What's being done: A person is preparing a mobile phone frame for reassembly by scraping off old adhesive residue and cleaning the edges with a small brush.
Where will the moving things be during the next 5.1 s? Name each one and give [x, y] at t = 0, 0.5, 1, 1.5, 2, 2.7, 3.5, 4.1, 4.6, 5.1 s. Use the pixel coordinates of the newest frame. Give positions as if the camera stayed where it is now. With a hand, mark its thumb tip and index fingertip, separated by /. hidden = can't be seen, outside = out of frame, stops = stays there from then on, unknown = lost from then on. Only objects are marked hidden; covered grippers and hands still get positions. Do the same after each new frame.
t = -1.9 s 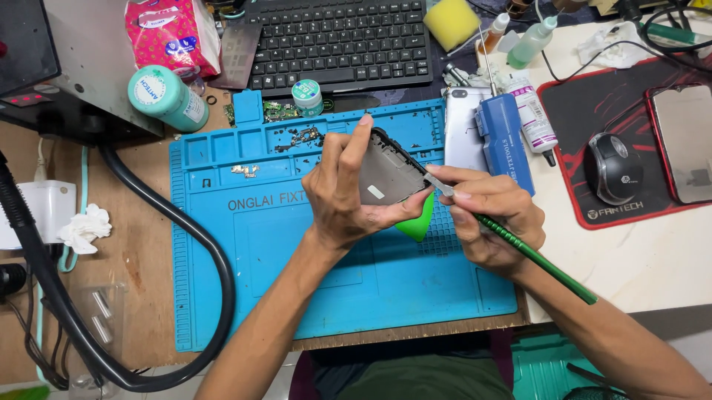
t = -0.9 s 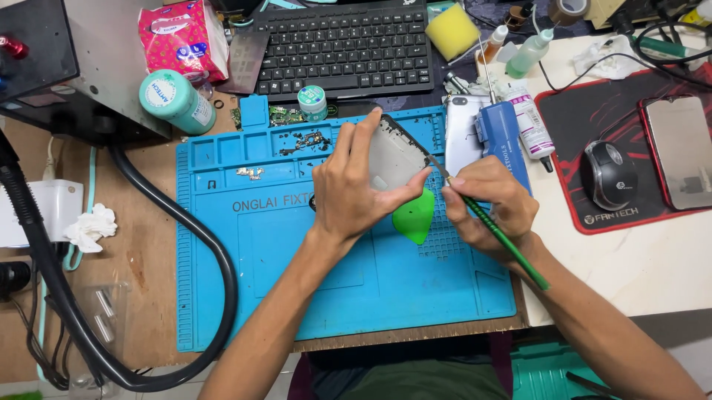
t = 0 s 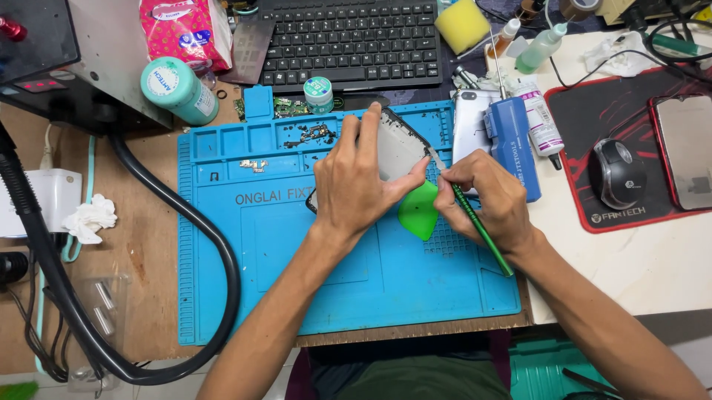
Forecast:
gray phone frame with black edges: [368, 168] [369, 169] [369, 170] [373, 181] [378, 185] [378, 184] [385, 184] [381, 174] [395, 178] [414, 191]
green-handled scraper knife: [472, 216] [469, 211] [465, 207] [466, 200] [469, 199] [474, 193] [486, 183] [486, 184] [480, 187] [465, 202]
left hand: [427, 159]/[377, 106] [429, 158]/[376, 108] [429, 167]/[383, 112] [438, 187]/[406, 126] [443, 198]/[416, 136] [440, 199]/[417, 139] [440, 206]/[420, 139] [436, 185]/[398, 113] [392, 139]/[385, 135] [419, 154]/[409, 147]
right hand: [441, 180]/[452, 179] [440, 177]/[450, 175] [433, 177]/[444, 175] [431, 172]/[441, 174] [438, 170]/[447, 173] [439, 169]/[448, 174] [442, 165]/[446, 159] [451, 155]/[458, 150] [452, 163]/[463, 153] [439, 176]/[445, 172]

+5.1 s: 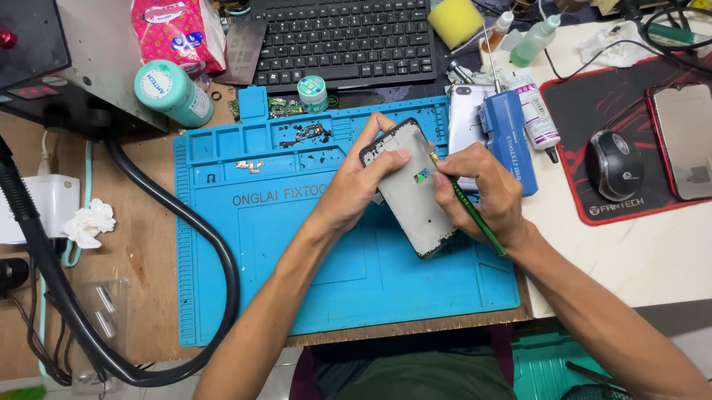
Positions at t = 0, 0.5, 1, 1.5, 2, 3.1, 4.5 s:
gray phone frame with black edges: [409, 188] [411, 189] [408, 190] [408, 189] [409, 196] [380, 208] [405, 200]
left hand: [413, 150]/[403, 144] [410, 154]/[402, 147] [406, 157]/[415, 123] [403, 151]/[413, 123] [402, 152]/[413, 135] [391, 164]/[415, 149] [399, 160]/[415, 138]

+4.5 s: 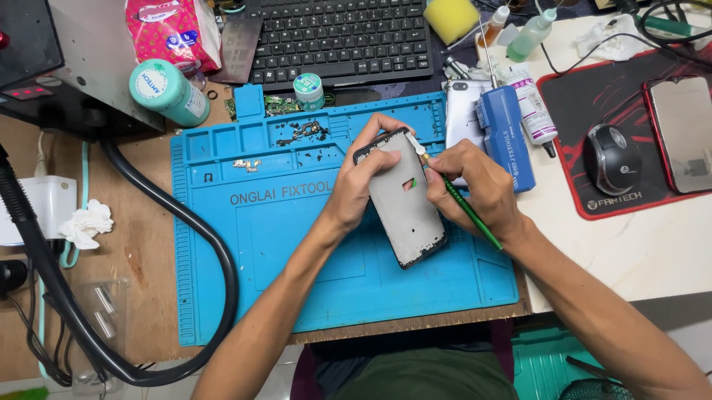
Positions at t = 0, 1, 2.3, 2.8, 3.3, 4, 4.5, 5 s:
gray phone frame with black edges: [402, 197] [392, 207] [390, 202] [395, 195] [399, 200] [365, 221] [367, 216] [353, 217]
green-handled scraper knife: [454, 193] [457, 192] [470, 190] [452, 195] [453, 194] [471, 182] [478, 189] [472, 184]
left hand: [396, 156]/[411, 134] [396, 161]/[414, 144] [395, 162]/[412, 141] [391, 152]/[402, 132] [396, 157]/[407, 143] [384, 179]/[410, 172] [382, 176]/[414, 163] [374, 177]/[402, 171]
right hand: [426, 168]/[433, 167] [429, 171]/[433, 172] [442, 168]/[451, 159] [425, 171]/[431, 164] [423, 169]/[428, 167] [434, 174]/[435, 173] [438, 179]/[441, 176] [433, 175]/[432, 173]

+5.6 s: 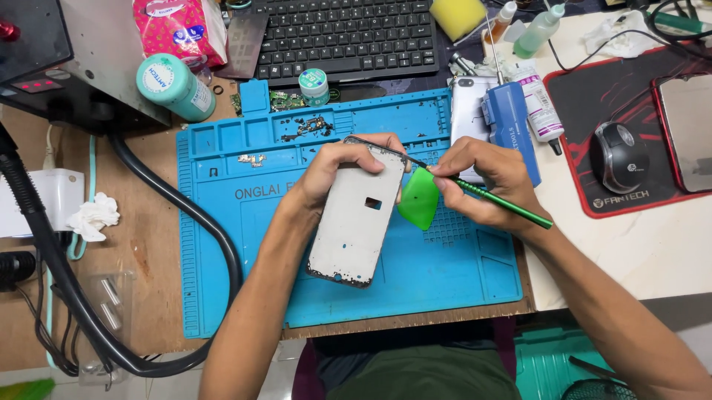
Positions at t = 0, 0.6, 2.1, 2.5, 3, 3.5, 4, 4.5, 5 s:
gray phone frame with black edges: [357, 211] [362, 218] [377, 147] [367, 139] [353, 133] [347, 131] [362, 143] [367, 151] [390, 165]
green-handled scraper knife: [476, 191] [469, 192] [470, 175] [466, 194] [461, 190] [462, 188] [456, 189] [457, 191] [453, 186]
left hand: [377, 169]/[405, 165] [385, 175]/[407, 171] [397, 134]/[401, 91] [381, 124]/[379, 81] [371, 101]/[359, 86] [358, 112]/[351, 71] [374, 129]/[378, 90] [381, 138]/[389, 97] [406, 153]/[413, 115]
right hand: [436, 180]/[438, 176] [431, 180]/[432, 179] [444, 154]/[450, 142] [434, 170]/[444, 171] [431, 170]/[438, 169] [433, 168]/[441, 168] [430, 172]/[437, 174] [429, 175]/[438, 174] [429, 165]/[436, 169]

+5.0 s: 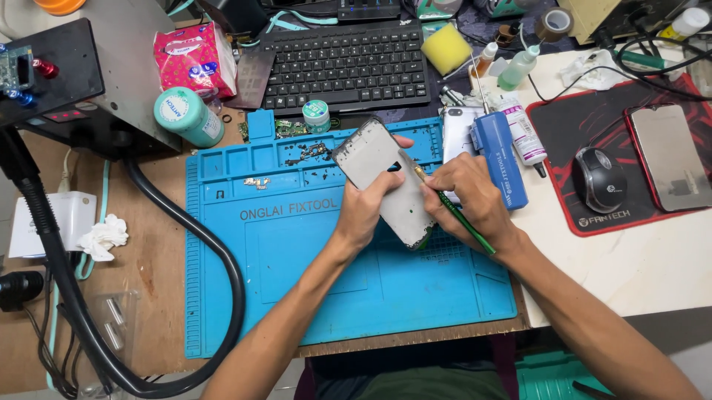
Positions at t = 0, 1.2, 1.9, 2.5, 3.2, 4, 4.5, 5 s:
gray phone frame with black edges: [388, 183] [378, 177] [396, 188] [412, 199] [401, 191] [371, 172] stops
green-handled scraper knife: [447, 203] [452, 213] [453, 206] [459, 202] [463, 199] [453, 213] stops
left hand: [402, 173]/[409, 138] [398, 169]/[405, 130] [415, 182]/[421, 147] [435, 192]/[432, 182] [426, 182]/[421, 172] [389, 166]/[396, 130] [391, 167]/[400, 130] [395, 162]/[398, 123]
right hand: [424, 184]/[431, 187] [426, 193]/[436, 195] [430, 185]/[437, 187] [438, 178]/[445, 180] [438, 182]/[444, 180] [425, 192]/[431, 188] stops

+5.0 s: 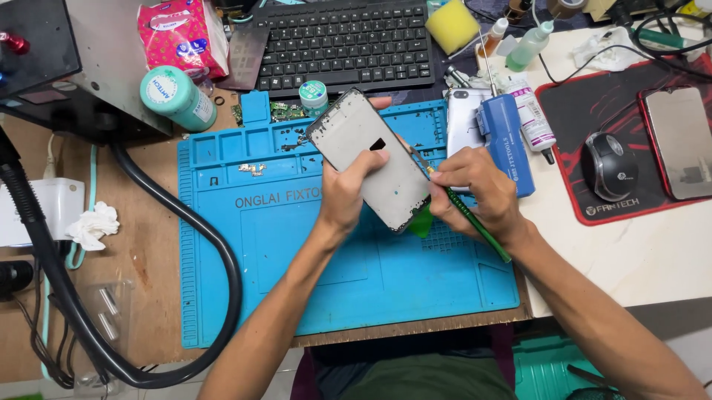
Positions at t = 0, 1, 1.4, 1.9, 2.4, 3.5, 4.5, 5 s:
gray phone frame with black edges: [372, 161] [376, 166] [372, 164] [390, 176] [397, 181] [402, 185] [398, 196] [366, 161]
green-handled scraper knife: [458, 204] [454, 203] [455, 208] [455, 200] [458, 195] [459, 192] [480, 179] [432, 181]
left hand: [398, 149]/[402, 106] [395, 161]/[400, 108] [392, 160]/[399, 106] [408, 172]/[419, 119] [412, 175]/[423, 125] [419, 180]/[431, 129] [420, 197]/[438, 169] [382, 157]/[398, 112]
right hand: [429, 182]/[434, 180] [425, 181]/[431, 185] [424, 186]/[430, 189] [426, 174]/[432, 177] [426, 167]/[433, 168] [428, 161]/[433, 165] [444, 156]/[446, 159] [425, 165]/[415, 160]

